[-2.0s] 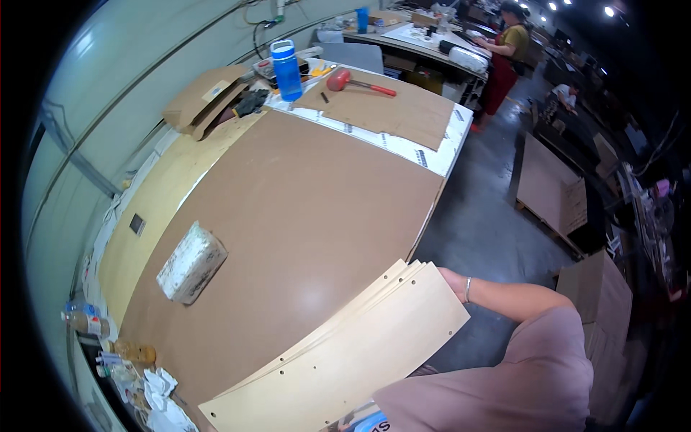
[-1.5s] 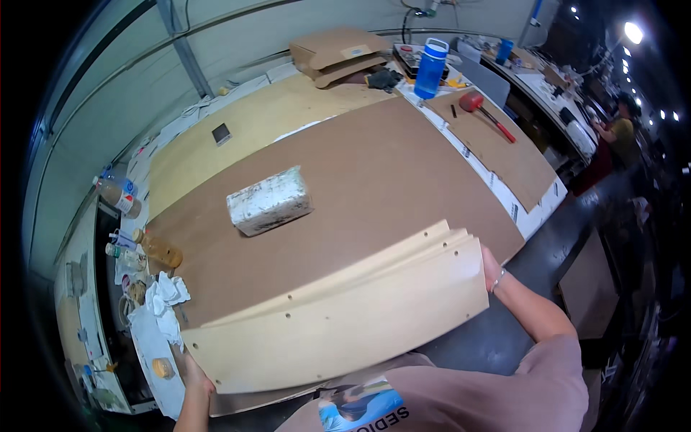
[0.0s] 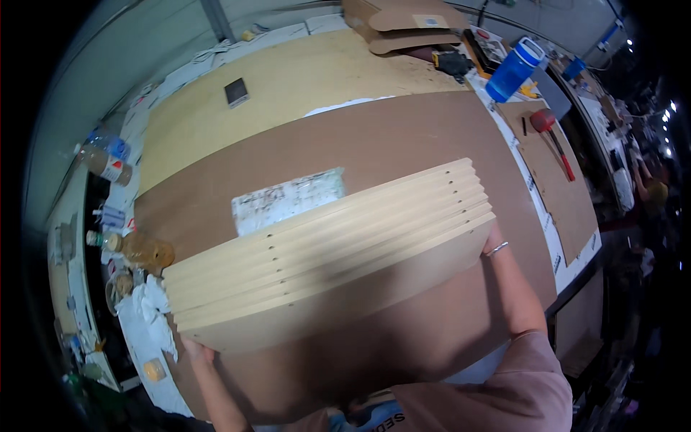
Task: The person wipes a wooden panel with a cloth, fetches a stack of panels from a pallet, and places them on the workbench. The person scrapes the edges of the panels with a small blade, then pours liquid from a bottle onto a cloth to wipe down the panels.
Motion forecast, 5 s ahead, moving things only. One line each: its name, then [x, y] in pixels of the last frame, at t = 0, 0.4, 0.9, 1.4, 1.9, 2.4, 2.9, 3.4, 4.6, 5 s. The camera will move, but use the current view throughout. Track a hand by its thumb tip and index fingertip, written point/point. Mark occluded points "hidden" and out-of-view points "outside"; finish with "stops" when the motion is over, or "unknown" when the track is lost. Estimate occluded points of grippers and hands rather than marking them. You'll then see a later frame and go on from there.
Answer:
first stack of light wooden panels: [340, 265] [332, 262] stops
small metal blade: hidden hidden hidden hidden [172, 336] [172, 336] [172, 336] [180, 323] hidden [181, 327]
left hand: [175, 318]/[189, 304] [169, 315]/[190, 294] [185, 310]/[195, 295] [188, 305]/[179, 301] [206, 296]/[201, 294] [194, 296]/[184, 289] [198, 303]/[196, 289] [188, 309]/[186, 305] [178, 306]/[179, 305] [189, 327]/[187, 319]

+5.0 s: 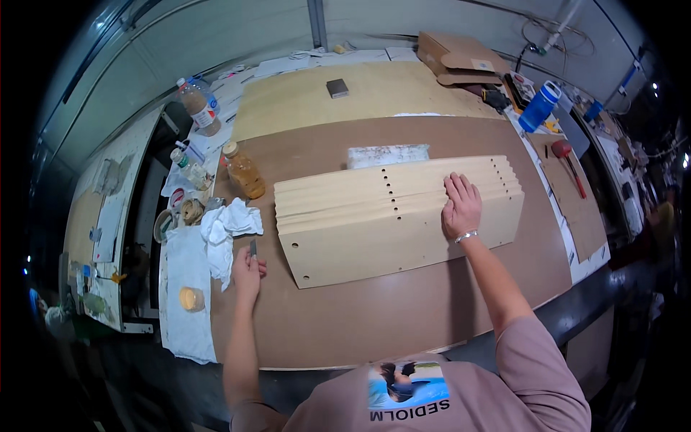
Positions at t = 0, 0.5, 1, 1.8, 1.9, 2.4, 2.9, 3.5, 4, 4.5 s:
small metal blade: [253, 249] [304, 211] [324, 208] [351, 204] [365, 202] [370, 201] [394, 198] [433, 192] [424, 193] [430, 178]
left hand: [256, 257]/[255, 250] [298, 216]/[304, 208] [315, 213]/[323, 208] [340, 209]/[350, 202] [350, 207]/[360, 201] [358, 205]/[366, 200] [381, 202]/[389, 197] [415, 195]/[422, 191] [407, 196]/[412, 192] [406, 183]/[412, 177]
right hand: [452, 200]/[450, 179] [454, 201]/[452, 179] [454, 201]/[451, 179] [453, 202]/[451, 181] [452, 201]/[450, 180] [453, 202]/[452, 182] [451, 203]/[455, 181] [446, 205]/[457, 194] stops

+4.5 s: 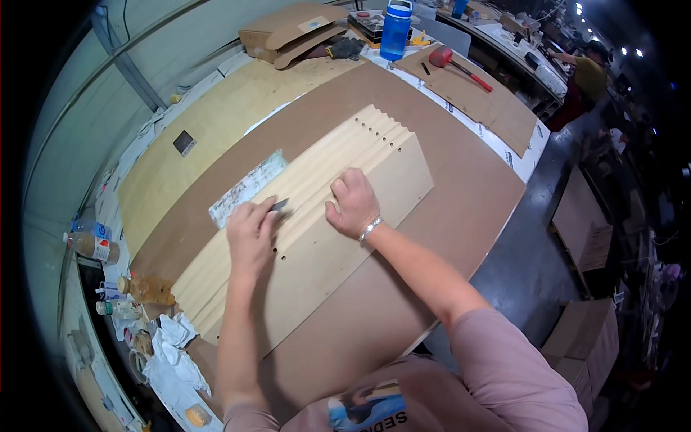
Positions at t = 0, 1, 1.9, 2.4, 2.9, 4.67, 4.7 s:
first stack of light wooden panels: [308, 227] [308, 227] [309, 234] [282, 259] stops
small metal blade: [279, 205] [193, 339] [203, 344] [181, 322] [190, 321] [188, 340] [194, 350]
left hand: [271, 215]/[274, 204] [200, 342]/[201, 333] [215, 346]/[216, 338] [192, 319]/[187, 308] [207, 316]/[201, 306] [202, 335]/[199, 333] [208, 341]/[204, 339]
right hand: [330, 203]/[337, 189] [351, 179]/[356, 160] [402, 130]/[411, 130] [303, 216]/[294, 193] [312, 213]/[295, 194] stops

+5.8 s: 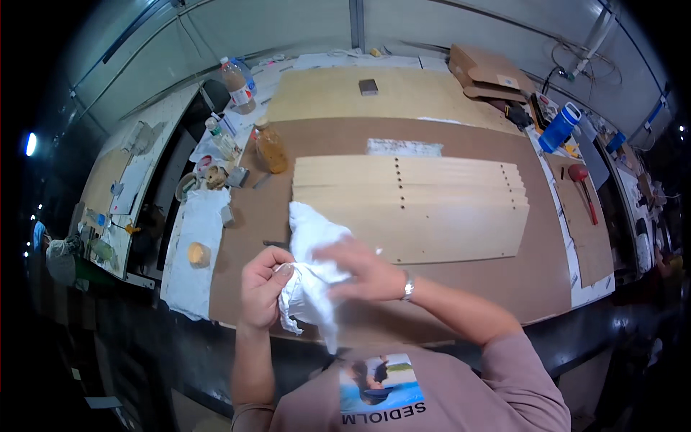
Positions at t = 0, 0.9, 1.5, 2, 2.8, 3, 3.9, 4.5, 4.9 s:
crumpled white cloth: [311, 270] [282, 274] [238, 233] [232, 229] stops
left hand: [282, 263]/[287, 259] [271, 264]/[274, 259] [282, 247]/[276, 235] [281, 272]/[269, 261] outside outside outside outside outside
right hand: [338, 286]/[332, 245] [328, 252]/[335, 258] [356, 308]/[355, 303] [361, 298]/[363, 296] [322, 393]/[325, 392] [346, 412]/[348, 409] outside outside outside

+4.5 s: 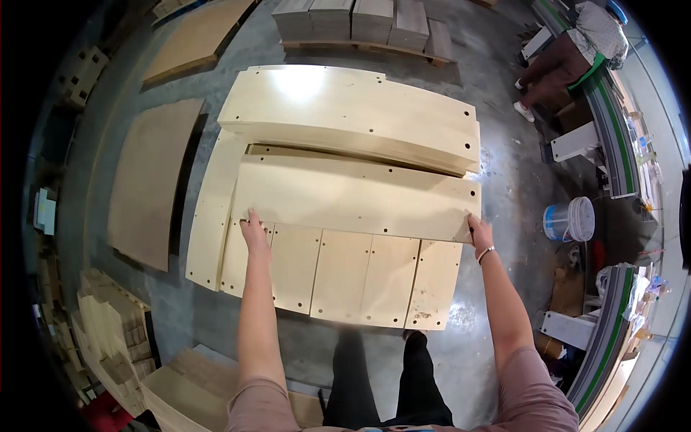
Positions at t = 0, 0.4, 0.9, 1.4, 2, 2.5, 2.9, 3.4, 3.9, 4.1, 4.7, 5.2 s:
second stack of light wooden panels: [360, 199] [354, 194] [359, 205] [363, 212] [396, 344] [465, 401] [535, 423] [568, 405] [562, 415] outside outside outside
left hand: [251, 207]/[256, 212] [230, 181]/[233, 184] [233, 181]/[247, 180] [230, 193]/[253, 193] unknown
right hand: [468, 214]/[465, 221] [486, 202]/[465, 205] [485, 199]/[465, 200] [475, 196]/[458, 199] [506, 331]/[490, 330] [510, 416]/[501, 411] outside outside outside outside outside outside

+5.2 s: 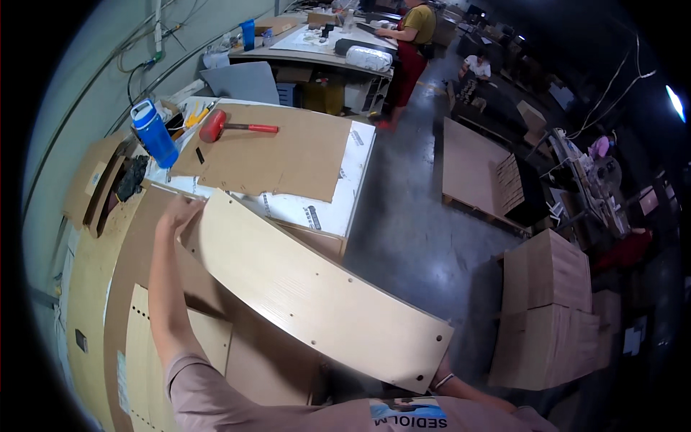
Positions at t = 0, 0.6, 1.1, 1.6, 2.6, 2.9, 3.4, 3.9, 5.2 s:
second stack of light wooden panels: [313, 297] [319, 304] [286, 332] [287, 325] [294, 317] [299, 322] [282, 385] [210, 420] [229, 425]
left hand: [209, 198]/[203, 205] [369, 379]/[384, 362] [329, 427]/[329, 416] outside/[331, 421] outside/[364, 418] outside/[358, 422] outside outside outside
right hand: [441, 336]/[420, 333] [421, 308]/[411, 321] [401, 383]/[410, 383] [265, 192]/[272, 198] [209, 226]/[221, 235] [214, 218]/[226, 230] [241, 208]/[246, 229] [227, 252]/[221, 268] [245, 271]/[249, 285]

